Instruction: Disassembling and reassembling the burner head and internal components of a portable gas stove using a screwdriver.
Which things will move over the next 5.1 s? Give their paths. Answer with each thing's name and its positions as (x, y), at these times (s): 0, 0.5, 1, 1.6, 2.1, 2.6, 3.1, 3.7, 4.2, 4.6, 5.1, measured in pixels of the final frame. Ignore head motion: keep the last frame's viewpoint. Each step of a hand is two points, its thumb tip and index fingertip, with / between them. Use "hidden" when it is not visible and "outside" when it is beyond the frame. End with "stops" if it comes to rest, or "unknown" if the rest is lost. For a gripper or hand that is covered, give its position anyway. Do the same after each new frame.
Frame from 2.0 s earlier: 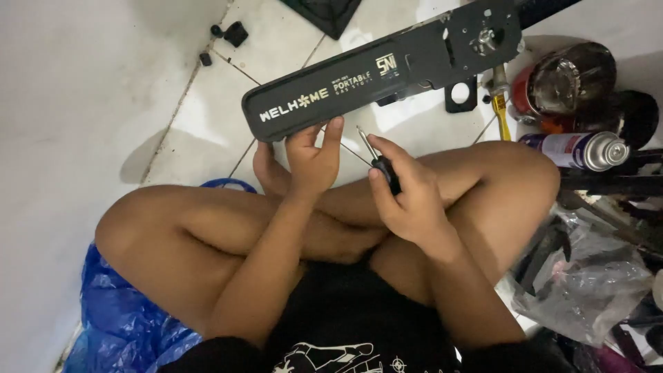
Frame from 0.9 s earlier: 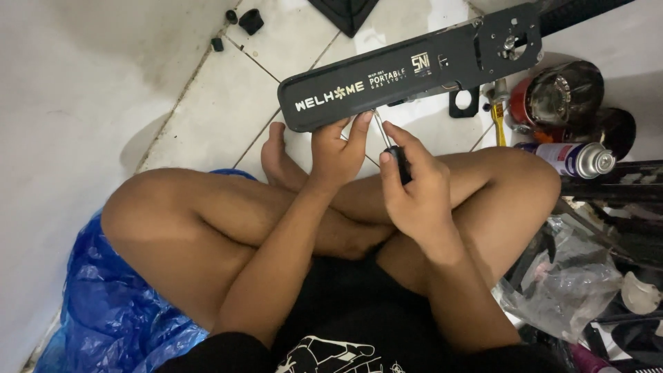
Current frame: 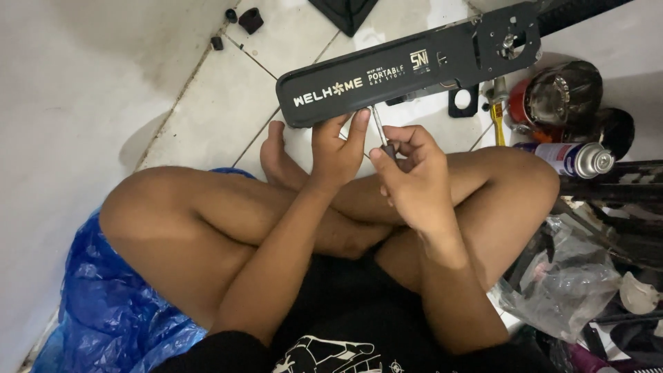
black-handled screwdriver: (387, 148) (386, 150) (388, 152) (384, 149) (384, 152) (390, 154) (495, 140) (489, 131) (488, 132) (501, 128) (501, 128)
left hand: (365, 114)/(367, 101) (364, 114)/(366, 101) (365, 116)/(364, 102) (361, 113)/(364, 101) (361, 111)/(365, 100) (362, 114)/(363, 99) (366, 118)/(364, 104) (361, 117)/(356, 95) (360, 119)/(353, 94) (363, 118)/(355, 91) (366, 120)/(351, 88)
right hand: (376, 150)/(384, 135) (374, 152)/(388, 135) (374, 157)/(385, 134) (395, 143)/(392, 135) (401, 136)/(397, 133) (404, 132)/(391, 133) (507, 126)/(508, 116) (494, 124)/(499, 111) (491, 126)/(497, 112) (489, 126)/(493, 113) (489, 124)/(491, 111)

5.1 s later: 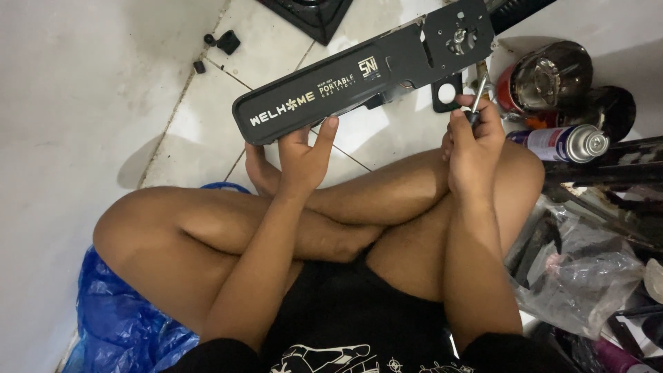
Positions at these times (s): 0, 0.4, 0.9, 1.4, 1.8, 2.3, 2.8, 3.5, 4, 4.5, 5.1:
black-handled screwdriver: (471, 116) (518, 85) (502, 88) (503, 90) (511, 91) (511, 95) (487, 67) (531, 76) (555, 72) (528, 84) (526, 78)
left hand: (336, 124)/(317, 95) (333, 126)/(324, 108) stops
right hand: (458, 114)/(459, 100) (501, 71)/(502, 59) (490, 77)/(490, 64) (494, 78)/(493, 78) (502, 77)/(500, 85) (496, 77)/(503, 66) (466, 69)/(471, 51) (515, 55)/(518, 54) (534, 52)/(543, 48) (514, 94)/(527, 62) (533, 90)/(556, 72)

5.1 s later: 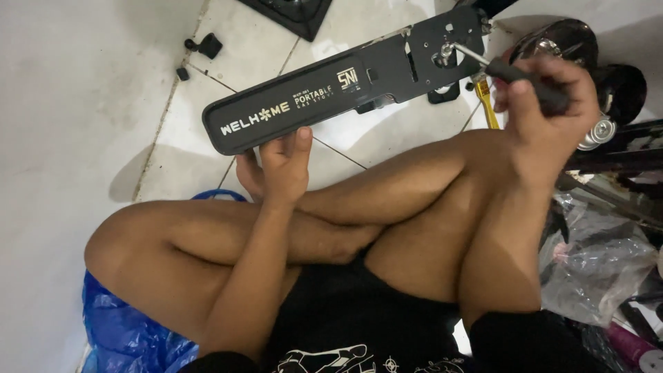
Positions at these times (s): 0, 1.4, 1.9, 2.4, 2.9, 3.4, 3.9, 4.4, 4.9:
black portable gas stove body: (345, 82) (348, 83) (347, 83) (346, 83) (346, 84) (345, 83) (344, 83) (338, 86) (339, 111)
black-handled screwdriver: (513, 76) (517, 76) (515, 77) (511, 78) (509, 84) (549, 94) (526, 101) (503, 94) (510, 86)
left hand: (304, 133)/(299, 117) (309, 133)/(305, 118) (308, 135)/(302, 117) (308, 135)/(304, 116) (308, 135)/(305, 116) (309, 135)/(305, 117) (310, 135)/(299, 115) (242, 134)/(244, 113) (240, 143)/(243, 127)
right hand: (520, 88)/(544, 69) (529, 78)/(545, 71) (527, 82)/(543, 71) (520, 85)/(539, 75) (517, 87)/(533, 78) (600, 84)/(583, 79) (556, 72)/(539, 65) (527, 61)/(510, 64) (512, 66)/(505, 64)

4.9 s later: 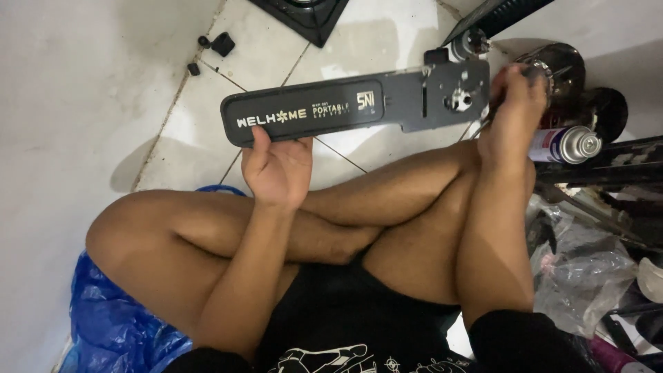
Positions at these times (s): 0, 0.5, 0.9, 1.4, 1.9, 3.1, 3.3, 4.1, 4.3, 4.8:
black portable gas stove body: (357, 103) (363, 97) (363, 99) (362, 103) (386, 73) (365, 99) (359, 91) (368, 17) (334, 41) (336, 60)
black-handled screwdriver: (513, 91) (500, 75) (505, 74) (498, 78) (533, 72) hidden hidden (458, 93) (406, 128) (398, 117)
left hand: (259, 129)/(264, 112) (289, 127)/(299, 117) (329, 143)/(323, 123) (319, 142)/(315, 134) (314, 129)/(313, 131) (318, 133)/(326, 95) (308, 128)/(317, 92) (370, 72)/(370, 4) (344, 68)/(347, 76) (399, 107)/(388, 87)
right hand: (515, 72)/(509, 70) (498, 64)/(484, 65) (493, 77)/(492, 65) (472, 80)/(484, 53) (520, 66)/(512, 56) (496, 68)/(468, 71) (499, 70)/(478, 67) (444, 93)/(448, 81) (389, 127)/(391, 93) (454, 54)/(410, 72)

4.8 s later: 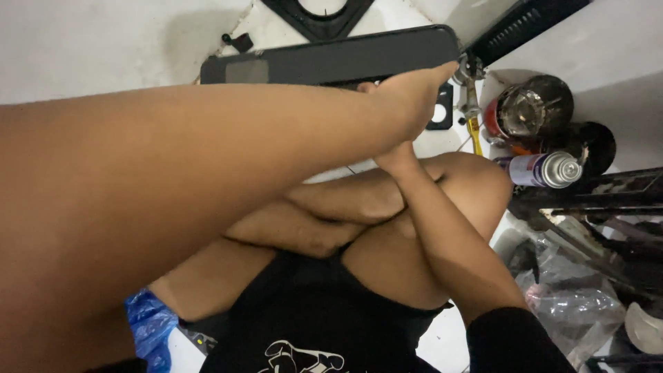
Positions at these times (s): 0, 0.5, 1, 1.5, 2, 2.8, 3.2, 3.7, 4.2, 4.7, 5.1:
black portable gas stove body: (331, 64) (333, 83) (321, 86) (320, 85) (312, 78) (309, 79) (314, 72) (326, 66) (326, 56) (325, 54) (309, 47)
black-handled screwdriver: (383, 124) (378, 114) (368, 119) (367, 119) (363, 119) (364, 136) outside outside outside outside outside
left hand: (385, 114)/(377, 96) (327, 126)/(321, 126) (315, 85)/(319, 79) (319, 79)/(326, 80) (327, 78)/(321, 103) (329, 95)/(325, 108) (328, 89)/(324, 96) (337, 82)/(334, 77) (339, 70)/(337, 64) (336, 70)/(333, 64) (323, 62)/(321, 67)
right hand: (432, 65)/(393, 79) (361, 109)/(359, 110) (352, 116)/(351, 113) (351, 114)/(350, 121) (347, 116)/(347, 125) (350, 142)/(349, 122) (478, 0)/outside outside outside outside outside

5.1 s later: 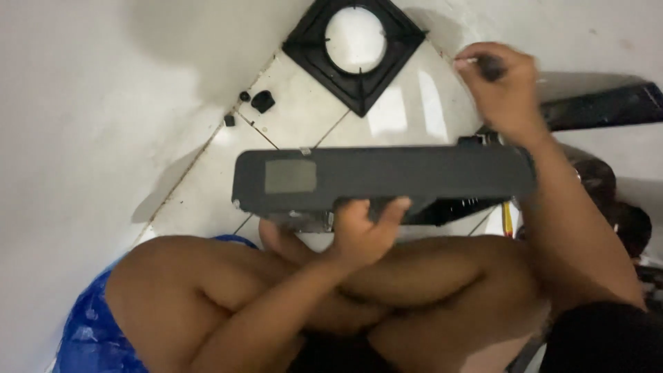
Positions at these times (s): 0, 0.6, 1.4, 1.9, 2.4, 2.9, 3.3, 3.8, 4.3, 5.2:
black portable gas stove body: (383, 180) (392, 216) (384, 227) (384, 230) (382, 230) (386, 228) (386, 234) (386, 231) (386, 234) (383, 226)
black-handled screwdriver: (488, 66) (496, 264) (463, 279) (466, 278) (465, 280) (482, 268) (460, 281) (471, 282) (483, 277) (485, 267)
left hand: (400, 203)/(394, 202) (423, 239)/(414, 233) (417, 248)/(412, 243) (416, 251)/(412, 244) (415, 251)/(410, 246) (417, 251)/(412, 243) (416, 254)/(416, 250) (417, 254)/(414, 245) (418, 256)/(413, 259) (420, 255)/(416, 240)
right hand: (460, 68)/(460, 58) (472, 233)/(479, 229) (450, 246)/(456, 247) (452, 245)/(459, 246) (448, 248)/(455, 247) (452, 242)/(462, 242) (449, 244)/(460, 250) (453, 246)/(460, 248) (454, 247)/(467, 249) (448, 246)/(461, 254)

